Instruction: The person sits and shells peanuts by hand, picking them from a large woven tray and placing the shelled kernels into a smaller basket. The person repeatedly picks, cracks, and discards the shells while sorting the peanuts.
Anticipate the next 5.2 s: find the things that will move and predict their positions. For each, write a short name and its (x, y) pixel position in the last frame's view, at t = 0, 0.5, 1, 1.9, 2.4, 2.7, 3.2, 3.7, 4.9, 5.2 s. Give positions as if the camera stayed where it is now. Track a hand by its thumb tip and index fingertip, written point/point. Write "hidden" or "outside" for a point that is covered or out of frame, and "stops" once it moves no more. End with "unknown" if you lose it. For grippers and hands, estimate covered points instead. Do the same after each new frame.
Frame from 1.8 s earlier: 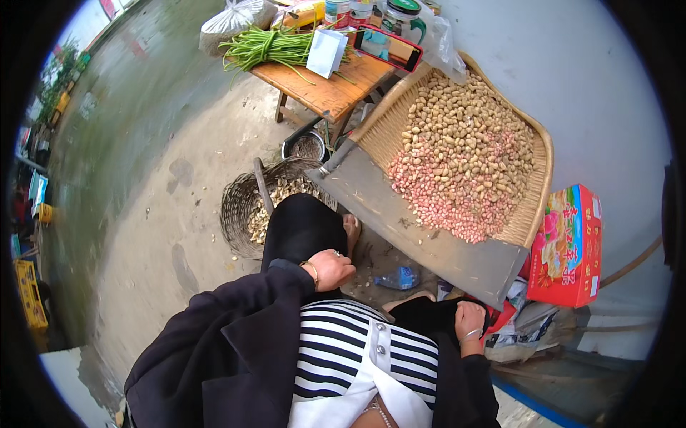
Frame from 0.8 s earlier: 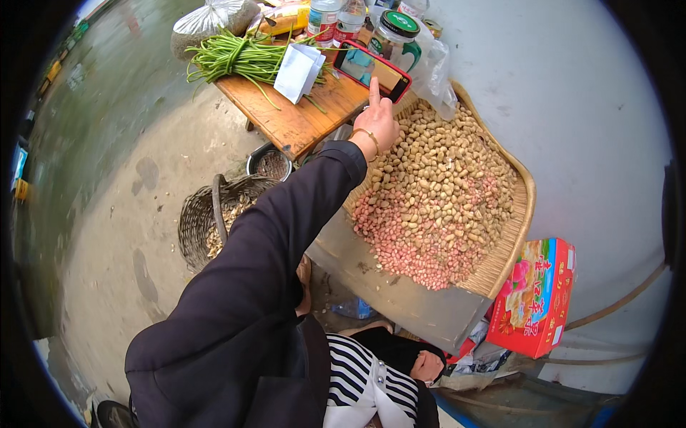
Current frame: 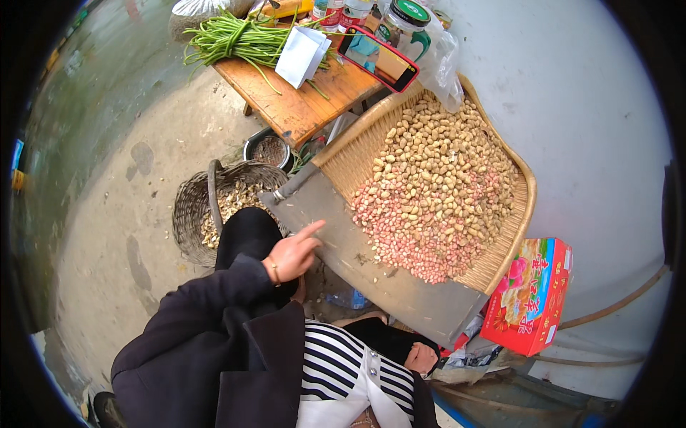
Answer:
left hand: (309, 253)/(317, 246) (277, 251)/(283, 247) (230, 195)/(210, 176) (222, 202)/(220, 204) (220, 192)/(208, 192) (205, 194)/(199, 190) (338, 183)/(347, 179) (276, 183)/(289, 175) (398, 232)/(394, 238) (391, 238)/(394, 242)
right hand: (416, 347)/(416, 345) (416, 347)/(415, 346) (414, 351)/(414, 348) (413, 350)/(412, 348) (412, 349)/(410, 351) (411, 327)/(413, 329) (408, 208)/(414, 197) (405, 212)/(413, 209) (407, 222)/(389, 217) (389, 236)/(387, 220)

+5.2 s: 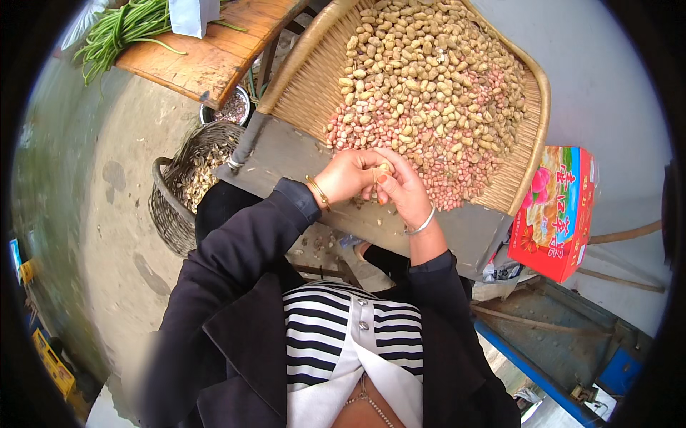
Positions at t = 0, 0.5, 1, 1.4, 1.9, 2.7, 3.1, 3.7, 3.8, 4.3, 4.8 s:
peanut pod: hidden hidden hidden (368, 117) (380, 146) hidden hidden hidden hidden hidden hidden
peanut pod: hidden hidden hidden hidden hidden hidden (349, 112) (376, 140) (376, 144) (379, 155) hidden
left hand: (386, 174)/(390, 178) (392, 173)/(387, 177) (353, 108)/(349, 120) (350, 130)/(357, 141) (378, 151)/(380, 147) (355, 122)/(348, 127) (353, 140)/(352, 157) (377, 139)/(386, 139) (380, 145)/(387, 149) (384, 154)/(387, 165) (348, 113)/(355, 125)
right hand: (381, 173)/(376, 150) (401, 157)/(377, 156) (428, 143)/(417, 144) (374, 120)/(373, 111) (388, 137)/(382, 150) (407, 134)/(399, 136) (361, 121)/(356, 111) (386, 132)/(369, 135) (386, 135)/(368, 135) (393, 143)/(370, 138) (400, 124)/(390, 130)

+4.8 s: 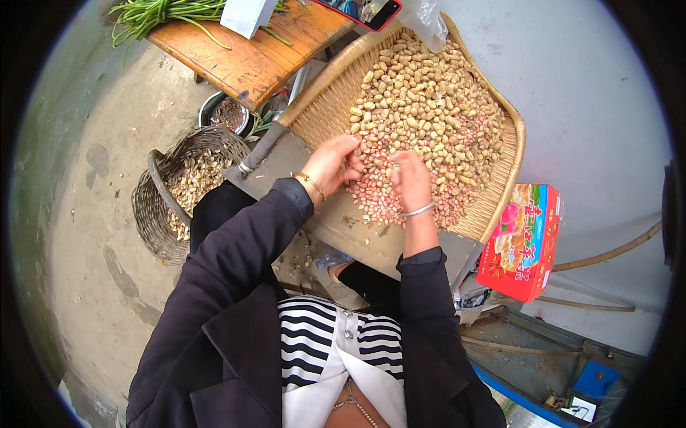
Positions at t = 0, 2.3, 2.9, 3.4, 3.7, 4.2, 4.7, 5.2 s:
peanut pod: hidden hidden (382, 119) (373, 168) (382, 172) (377, 175) (373, 173) (370, 169)
handful of empty peanut shells: hidden hidden (341, 153) (352, 185) (357, 194) stops
left hand: (356, 139)/(360, 150) (360, 154)/(356, 170) (339, 127)/(345, 139) (368, 159)/(370, 173) (376, 166)/(377, 179) (370, 165)/(375, 182) (367, 166)/(371, 181) (363, 163)/(369, 178)
right hand: (398, 155)/(388, 159) (392, 162)/(376, 171) (379, 124)/(384, 117) (376, 174)/(376, 164) (382, 177)/(380, 166) (376, 176)/(377, 169) (378, 172)/(373, 165) (375, 173)/(373, 162)

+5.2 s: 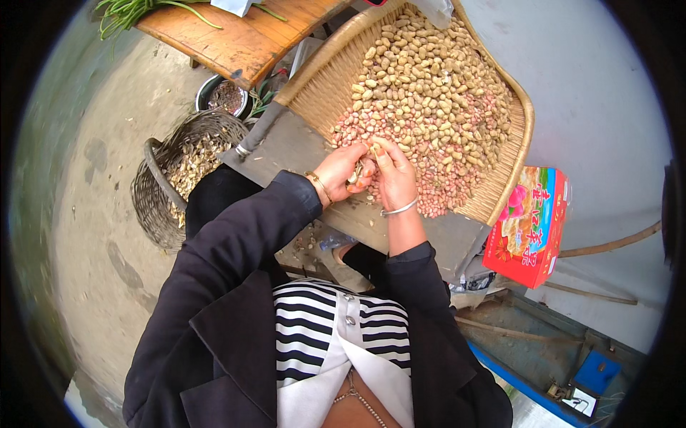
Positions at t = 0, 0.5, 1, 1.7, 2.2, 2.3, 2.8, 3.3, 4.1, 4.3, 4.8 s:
peanut pod: hidden hidden (420, 146) (413, 154) (380, 165) (379, 170) hidden hidden hidden hidden hidden
peanut pod: hidden hidden hidden hidden hidden hidden (415, 155) (384, 168) (384, 168) (381, 170) hidden
handful of empty peanut shells: (355, 174) (358, 188) (339, 151) (359, 175) (357, 180) (356, 182) (363, 178) (357, 187) (356, 189) (362, 184) (365, 189)
left hand: (366, 141)/(372, 157) (368, 150)/(371, 170) (360, 119)/(357, 129) (376, 150)/(382, 156) (375, 157)/(380, 164) (376, 164)/(380, 169) (375, 159)/(384, 165) (379, 164)/(382, 173) (383, 167)/(386, 178) (380, 159)/(382, 177) (382, 169)/(383, 177)
right hand: (378, 152)/(375, 140) (384, 148)/(370, 152) (426, 144)/(419, 140) (420, 149)/(413, 146) (388, 161)/(386, 154) (387, 160)/(382, 154) (406, 160)/(412, 153) (391, 173)/(392, 165) (388, 170)/(386, 163) (382, 173)/(382, 165) (389, 154)/(381, 155)

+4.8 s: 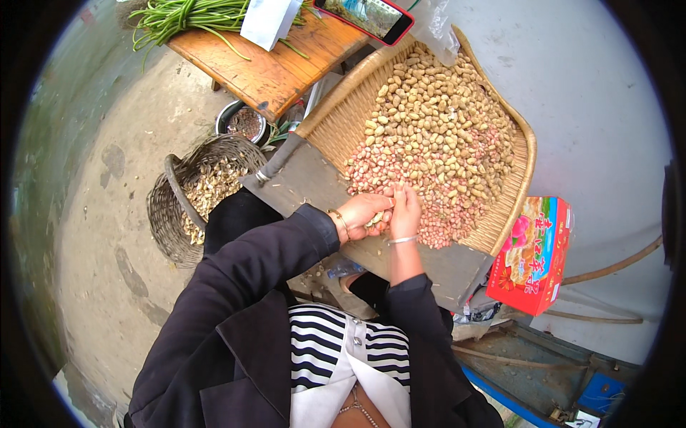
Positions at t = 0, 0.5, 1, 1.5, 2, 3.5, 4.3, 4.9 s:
peanut pod: hidden (412, 188) (402, 183) (390, 195) (392, 199) (397, 197) hidden hidden
handful of empty peanut shells: (375, 219) (370, 206) (371, 207) (374, 215) (375, 217) (377, 219) (337, 199) hidden
left hand: (392, 201)/(393, 209) (379, 184)/(391, 197) (383, 181)/(389, 192) (389, 192)/(391, 204) (390, 192)/(391, 207) (393, 200)/(395, 208) (345, 170)/(350, 183) (178, 158)/(185, 150)
right hand: (399, 187)/(392, 188) (411, 192)/(413, 185) (409, 188)/(410, 185) (393, 202)/(395, 195) (393, 203)/(393, 200) (406, 192)/(397, 193) (404, 184)/(410, 178) (409, 216)/(407, 206)

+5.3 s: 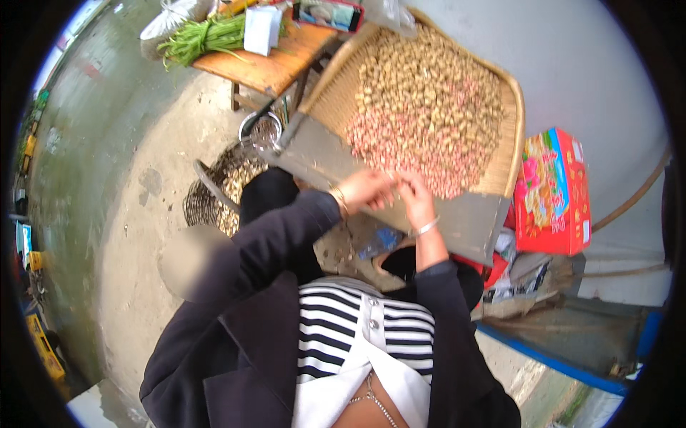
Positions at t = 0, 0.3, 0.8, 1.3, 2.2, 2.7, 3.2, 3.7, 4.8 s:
peanut pod: (396, 180) (410, 168) hidden hidden hidden hidden hidden hidden hidden
left hand: (392, 177)/(395, 188) (407, 164)/(412, 173) (370, 131)/(377, 141) (364, 121)/(372, 125) (395, 162)/(398, 171) (390, 155)/(392, 168) (379, 150)/(367, 154) (376, 147)/(379, 154) (394, 153)/(396, 161)
right hand: (401, 184)/(398, 174) (413, 166)/(407, 163) (396, 146)/(395, 137) (381, 175)/(386, 174) (401, 163)/(388, 158) (404, 160)/(397, 162) (416, 153)/(417, 162) (399, 146)/(400, 141) (399, 149)/(385, 146)

